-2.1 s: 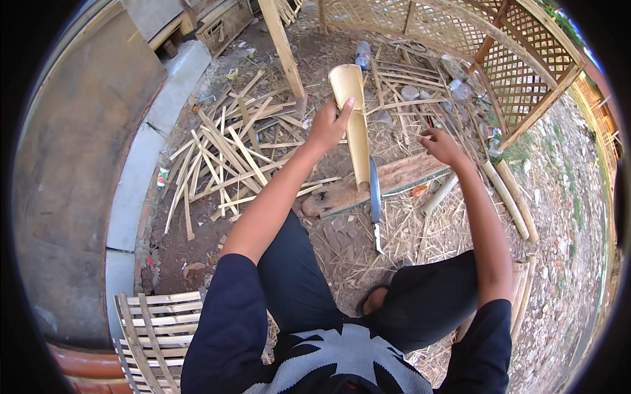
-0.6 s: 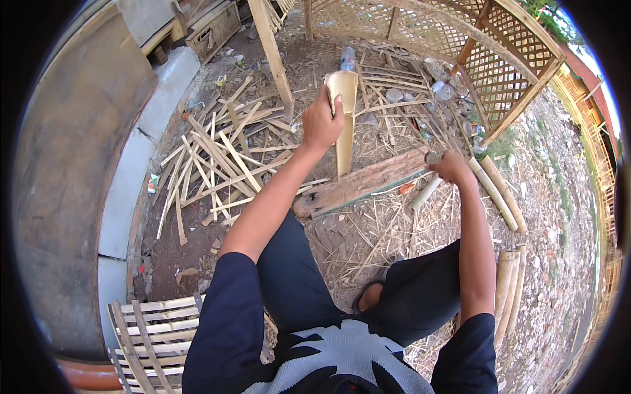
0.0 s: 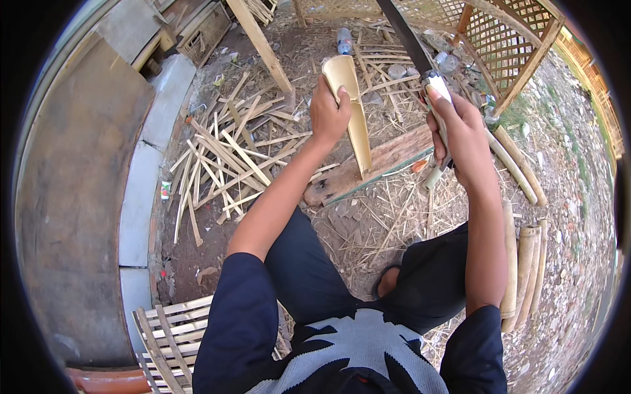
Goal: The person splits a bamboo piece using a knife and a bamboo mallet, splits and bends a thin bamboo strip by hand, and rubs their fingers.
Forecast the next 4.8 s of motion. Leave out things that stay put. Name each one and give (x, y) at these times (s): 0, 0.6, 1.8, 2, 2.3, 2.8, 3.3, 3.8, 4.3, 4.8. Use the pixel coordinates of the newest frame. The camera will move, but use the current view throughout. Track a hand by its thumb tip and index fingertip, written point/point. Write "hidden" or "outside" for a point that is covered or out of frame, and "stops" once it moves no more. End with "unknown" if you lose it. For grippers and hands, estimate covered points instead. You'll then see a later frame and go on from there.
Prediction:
half-round bamboo piece: (353, 113) (359, 112) (364, 112) (365, 112) (361, 103) (356, 86) stops
large knife with shiny handle: (424, 67) (393, 79) (401, 83) (405, 79) (401, 81) (397, 80) (392, 80) (393, 78) (388, 76) (390, 74)
left hand: (344, 87)/(335, 76) (345, 82)/(341, 72) (360, 88)/(347, 85) (361, 89)/(347, 86) (359, 88)/(345, 85) (358, 86)/(346, 81) (351, 79)/(345, 62) stops
right hand: (432, 92)/(426, 111) (388, 115)/(391, 135) (385, 119)/(390, 134) (388, 114)/(389, 135) (382, 116)/(385, 135) (379, 113)/(377, 132) (374, 113)/(376, 132) (376, 112)/(379, 131) (375, 114)/(376, 131) (375, 115)/(377, 126)

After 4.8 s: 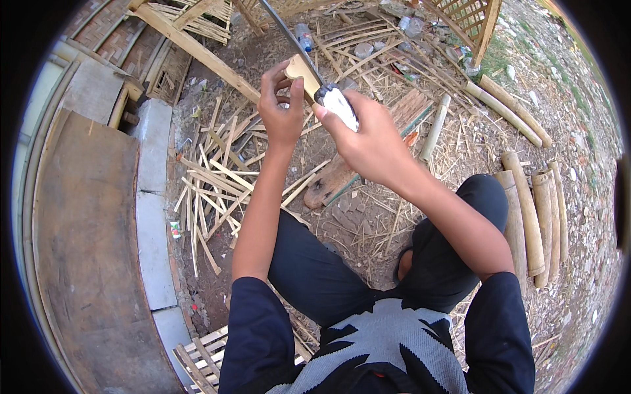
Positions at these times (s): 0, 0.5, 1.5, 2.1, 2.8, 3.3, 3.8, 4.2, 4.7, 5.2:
half-round bamboo piece: (307, 81) (307, 79) (304, 80) (303, 77) (303, 74) (304, 73) (298, 75) (300, 74) (309, 68) (313, 67)
large knife with shiny handle: (312, 69) (310, 72) (309, 70) (308, 66) (310, 63) (310, 68) (303, 68) (305, 66) (316, 62) (323, 61)
left hand: (302, 78)/(286, 63) (303, 77)/(287, 63) (295, 77)/(284, 65) (303, 78)/(288, 64) (305, 79)/(289, 64) (306, 78)/(291, 63) (303, 80)/(286, 66) (302, 79)/(286, 64) (295, 79)/(286, 58) (316, 107)/(335, 107)
right hand: (323, 113)/(334, 121) (321, 111)/(333, 120) (321, 108)/(334, 118) (320, 106)/(332, 112) (316, 103)/(328, 105) (316, 109)/(331, 108) (313, 107)/(326, 113) (310, 104)/(325, 112) (310, 99)/(318, 115) (312, 92)/(323, 115)

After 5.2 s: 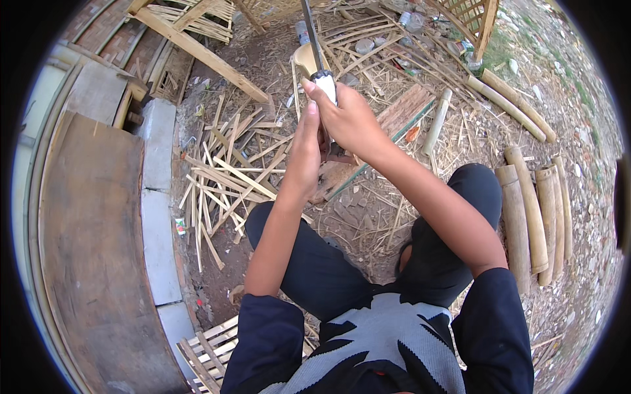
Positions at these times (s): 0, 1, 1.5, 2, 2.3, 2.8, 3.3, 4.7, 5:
half-round bamboo piece: (307, 63) (314, 70) (312, 72) (317, 102) (300, 102) (311, 90) (325, 91) hidden (329, 96)
large knife with shiny handle: (317, 57) (308, 69) (303, 71) (285, 69) (263, 78) (276, 72) (282, 71) hidden (275, 58)
bamboo stick mallet: (438, 120) (438, 120) (438, 120) (438, 120) (438, 120) (433, 106) (442, 107) (461, 101) (459, 99)
left hand: (311, 103)/(332, 102) (298, 115)/(339, 129) (302, 111)/(329, 124) (280, 112)/(313, 122) (277, 112)/(303, 128) (273, 111)/(298, 130) (278, 108)/(303, 127) unknown
right hand: (306, 88)/(318, 110) (295, 92)/(331, 110) (294, 92)/(320, 120) (371, 77)/(389, 91) (431, 131)/(439, 136) (422, 153)/(436, 154) (431, 153)/(441, 152) (433, 150)/(448, 146) (434, 144)/(447, 147)

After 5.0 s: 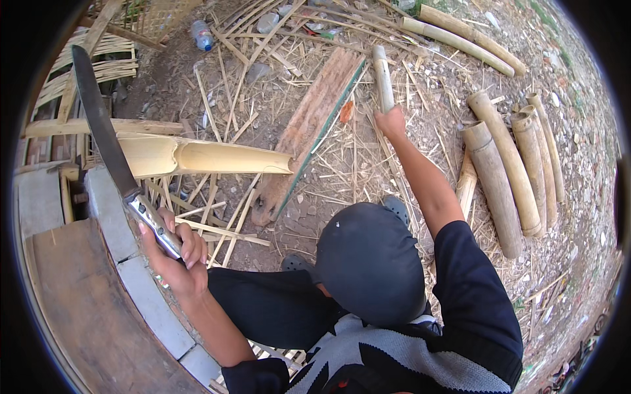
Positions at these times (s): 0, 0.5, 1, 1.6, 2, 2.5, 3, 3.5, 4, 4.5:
half-round bamboo piece: (197, 157) (188, 166) (171, 186) (175, 200) (169, 197) (143, 171) (150, 166) (143, 164) (171, 158) (175, 162)
large knife with shiny handle: (114, 160) (124, 166) (125, 169) (132, 175) (130, 172) (137, 158) (150, 159) (154, 167) (170, 149) (177, 156)
bamboo stick mallet: (384, 83) (137, 176) hidden (25, 186) (38, 164) hidden hidden (64, 241) hidden (78, 43)
left hand: (138, 224)/(170, 227) (144, 216)/(177, 220) (150, 212)/(184, 213) (161, 213)/(198, 219) (162, 208)/(198, 213) (171, 204)/(213, 206) (182, 201)/(223, 211) (179, 197)/(218, 203) (200, 198)/(240, 211) (210, 206)/(248, 216)
right hand: (378, 113)/(396, 110) (360, 85)/(373, 76) (194, 9)/outside (152, 80)/(145, 37) (140, 74)/(125, 32) (79, 90)/(76, 51) unknown

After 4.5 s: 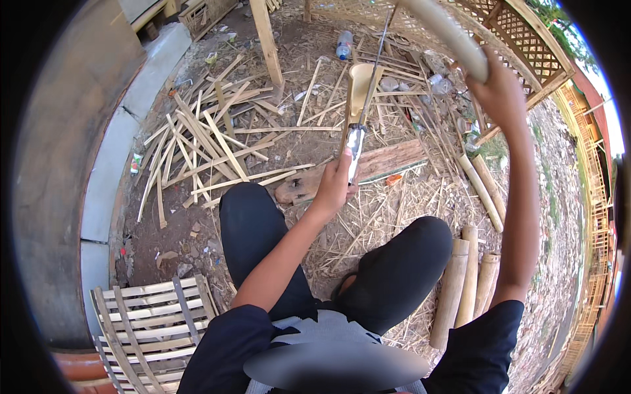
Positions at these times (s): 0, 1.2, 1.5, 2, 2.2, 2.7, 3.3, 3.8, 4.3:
half-round bamboo piece: (359, 106) (355, 96) (342, 103) (340, 95) (337, 100) (343, 100) (351, 102) (339, 105) (347, 107)
large knife with shiny handle: (366, 106) (357, 108) (348, 109) (343, 110) (343, 104) (345, 125) (352, 132) (342, 116) (351, 120)
bamboo stick mallet: (447, 33) (387, 76) (475, 19) (383, 71) (448, 23) (381, 72) (388, 112) (381, 116) (390, 122)
thin bamboo strip: hidden hidden hidden hidden hidden hidden (367, 94) (352, 89) (363, 92)
left hand: (347, 147)/(355, 175) (335, 141)/(342, 167) (332, 151)/(340, 174) (327, 139)/(336, 164) (329, 144)/(336, 167) (331, 150)/(343, 169) (335, 151)/(338, 177) (326, 138)/(321, 144) (338, 159)/(320, 165)
right hand: (471, 73)/(479, 57) (412, 119)/(421, 108) (466, 53)/(476, 45) (416, 122)/(422, 103) (448, 60)/(458, 45) (415, 121)/(422, 108) (399, 147)/(405, 137) (403, 158)/(411, 146) (410, 169)/(418, 158)

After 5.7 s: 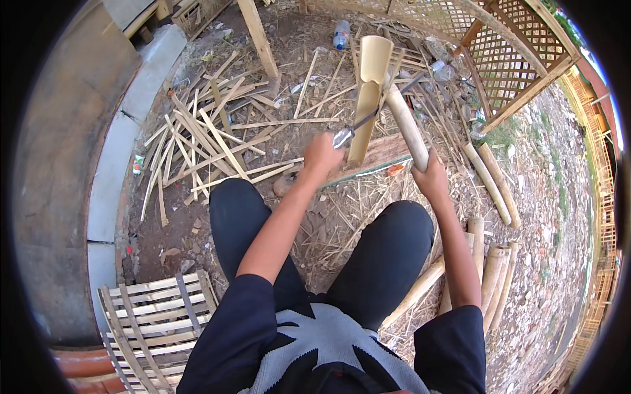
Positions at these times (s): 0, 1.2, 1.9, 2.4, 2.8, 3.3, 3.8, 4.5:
half-round bamboo piece: (369, 97) (363, 95) (372, 93) (372, 94) (388, 106) (388, 123) stops
large knife with shiny handle: (373, 114) (364, 137) (363, 156) (364, 156) (357, 170) (356, 172) (355, 180) (345, 177)
bamboo stick mallet: (407, 126) (405, 129) (392, 163) (453, 123) (406, 157) (437, 217) (416, 209) (418, 209)
thin bamboo strip: (388, 89) (392, 91) (408, 97) (407, 95) (389, 187) (380, 189) stops
left hand: (344, 148)/(336, 148) (336, 162)/(332, 159) (336, 175)/(333, 170) (331, 179)/(330, 174) (332, 191)/(327, 185) (336, 197)/(328, 194) (338, 206)/(329, 209) (323, 200)/(312, 200)
right hand: (416, 164)/(429, 153) (408, 164)/(420, 159) (397, 195)/(408, 190) (422, 163)/(431, 160) (398, 196)/(406, 194) (430, 246)/(437, 247) (411, 246)/(420, 247) (409, 239)/(413, 237)

